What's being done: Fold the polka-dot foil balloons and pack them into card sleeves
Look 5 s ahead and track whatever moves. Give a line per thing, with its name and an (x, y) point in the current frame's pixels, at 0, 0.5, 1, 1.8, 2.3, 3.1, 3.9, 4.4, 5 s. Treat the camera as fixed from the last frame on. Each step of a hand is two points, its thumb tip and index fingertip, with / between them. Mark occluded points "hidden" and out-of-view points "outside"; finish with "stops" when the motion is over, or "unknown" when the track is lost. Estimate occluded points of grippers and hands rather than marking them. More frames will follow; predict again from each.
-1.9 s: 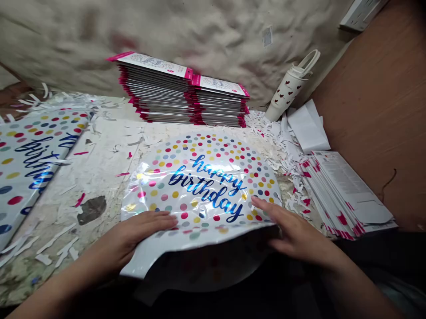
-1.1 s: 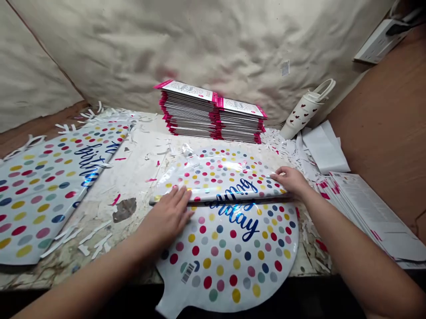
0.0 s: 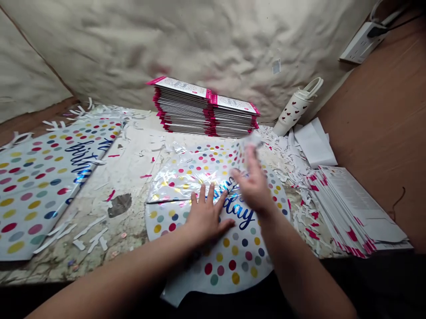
polka-dot foil birthday balloon: (206, 174) (186, 170) (209, 152) (210, 214) (211, 215) (209, 218) (204, 201) (198, 201) (220, 218)
left hand: (234, 218)/(225, 192) (163, 219)/(174, 211) (183, 230)/(185, 200) (222, 194)/(226, 176) (221, 193)/(224, 176) (227, 190)/(231, 177) (174, 205)/(182, 183) unknown
right hand: (226, 179)/(232, 156) (180, 206)/(169, 192) (216, 152)/(213, 153) (228, 241)/(220, 220) (249, 200)/(242, 189) (235, 217)/(231, 197) (232, 192)/(238, 201) (220, 219)/(221, 190) (241, 229)/(244, 204)

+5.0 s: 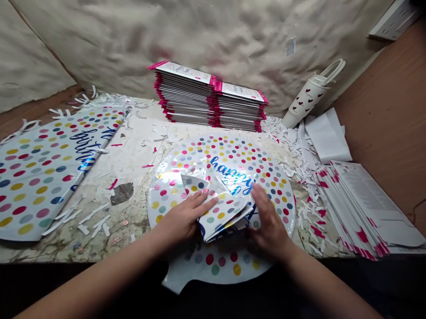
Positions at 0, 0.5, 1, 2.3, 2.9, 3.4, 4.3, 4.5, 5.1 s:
polka-dot foil birthday balloon: (221, 211) (227, 203) (210, 194) hidden (272, 191) (269, 207) hidden hidden hidden
white and pink card sleeve: (374, 200) (374, 200) (374, 200) (231, 204) (223, 215) (222, 226) (224, 214) (236, 200) (244, 221)
left hand: (200, 218)/(217, 201) (204, 218)/(209, 220) (207, 189)/(200, 197) unknown
right hand: (242, 223)/(246, 199) (239, 215)/(233, 216) (212, 195)/(211, 179) (238, 229)/(223, 213) (281, 194)/(278, 193) (274, 211)/(271, 209) (257, 200)/(254, 191) (256, 201)/(251, 188) (243, 198)/(234, 197)

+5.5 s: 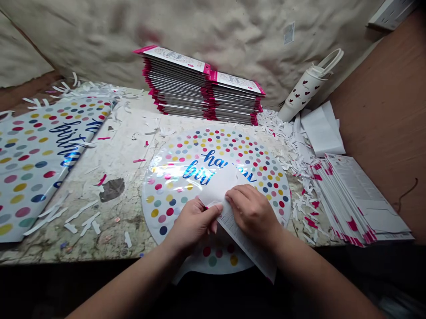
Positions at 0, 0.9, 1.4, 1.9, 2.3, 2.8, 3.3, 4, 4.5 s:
white and pink card sleeve: (236, 217) (230, 190) (235, 184) (203, 181) (206, 191) (199, 179) (205, 174) (216, 171) (238, 181)
left hand: (225, 205)/(217, 227) (220, 205)/(221, 208) (215, 205)/(209, 189) (197, 231)/(207, 216) (200, 238)/(209, 219) (198, 206)/(194, 206) (201, 210)/(207, 216) (201, 192)/(199, 202) (199, 188)/(212, 158)
right hand: (233, 197)/(227, 200) (233, 201)/(231, 184) (242, 210)/(231, 184) (230, 225)/(220, 210) (231, 235)/(216, 217) (223, 203)/(219, 195) (218, 204)/(209, 193) (210, 204)/(212, 197) (259, 182)/(267, 150)

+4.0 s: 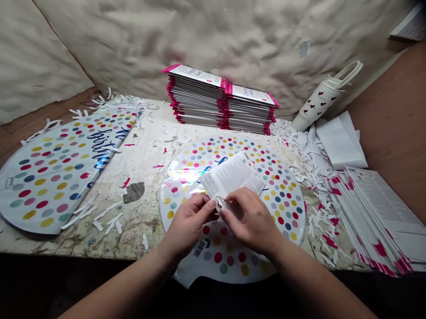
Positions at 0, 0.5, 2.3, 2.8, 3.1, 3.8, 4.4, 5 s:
polka-dot foil birthday balloon: (230, 159) (230, 159) (235, 192) (231, 192) (234, 190) (236, 194) (228, 197) (224, 169)
white and pink card sleeve: (232, 180) (256, 192) (191, 73) stops
left hand: (217, 200)/(215, 210) (218, 197)/(233, 169) unknown
right hand: (226, 213)/(227, 206) (277, 196)/(285, 164) (251, 241)/(239, 224) (301, 233)/(292, 217) (271, 235)/(267, 211) (262, 241)/(253, 239) (300, 227)/(283, 214) (282, 167)/(288, 171)

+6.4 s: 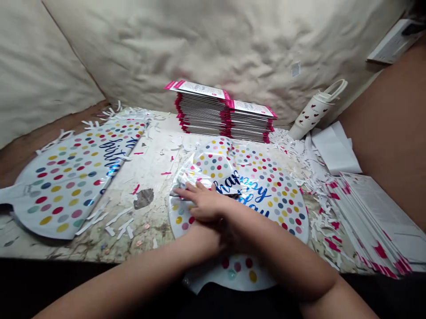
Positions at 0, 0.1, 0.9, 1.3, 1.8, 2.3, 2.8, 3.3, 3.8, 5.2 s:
polka-dot foil birthday balloon: (206, 170) (203, 172) (285, 127) (227, 214) (230, 214) (232, 217) (230, 206) (226, 203) (237, 213) (234, 197)
left hand: (229, 238)/(228, 223) (208, 232)/(210, 230) (200, 217)/(201, 191) (184, 168)/(184, 172) (212, 171)/(204, 155) (250, 209)/(258, 191) (228, 209)/(236, 193) (239, 256)/(240, 221) (223, 225)/(230, 211) (230, 197)/(223, 201)
right hand: (192, 212)/(173, 193) (204, 205)/(190, 186) (310, 143)/(303, 133) (254, 244)/(236, 232) (254, 243)/(236, 230) (264, 235)/(252, 226) (269, 204)/(272, 216) (263, 197)/(263, 188) (260, 248)/(246, 242) (231, 205)/(231, 186)

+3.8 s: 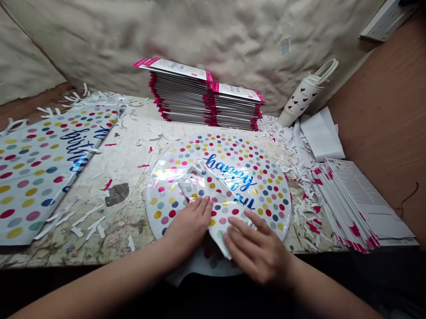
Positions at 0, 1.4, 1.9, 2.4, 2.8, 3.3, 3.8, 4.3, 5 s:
polka-dot foil birthday balloon: (218, 206) (217, 189) (217, 184) (232, 231) (268, 193) (264, 203) (253, 197) (252, 202) (251, 187)
white and pink card sleeve: (367, 197) (367, 197) (388, 200) (222, 199) (216, 219) (215, 229) (210, 227) (207, 230) (216, 224)
left hand: (205, 218)/(213, 203) (210, 190)/(205, 194) (217, 183)/(209, 185) (212, 235)/(218, 242) (207, 224)/(210, 209) (235, 206)/(240, 204) (237, 212)/(236, 209) (238, 222)/(239, 224) (238, 221)/(241, 221)
right hand: (239, 241)/(225, 235) (214, 197)/(215, 178) (343, 184)/(346, 181) (235, 231)/(219, 212) (274, 195)/(272, 191) (270, 207)/(267, 201) (261, 194)/(260, 193) (254, 203)/(251, 197) (240, 201)/(243, 200)

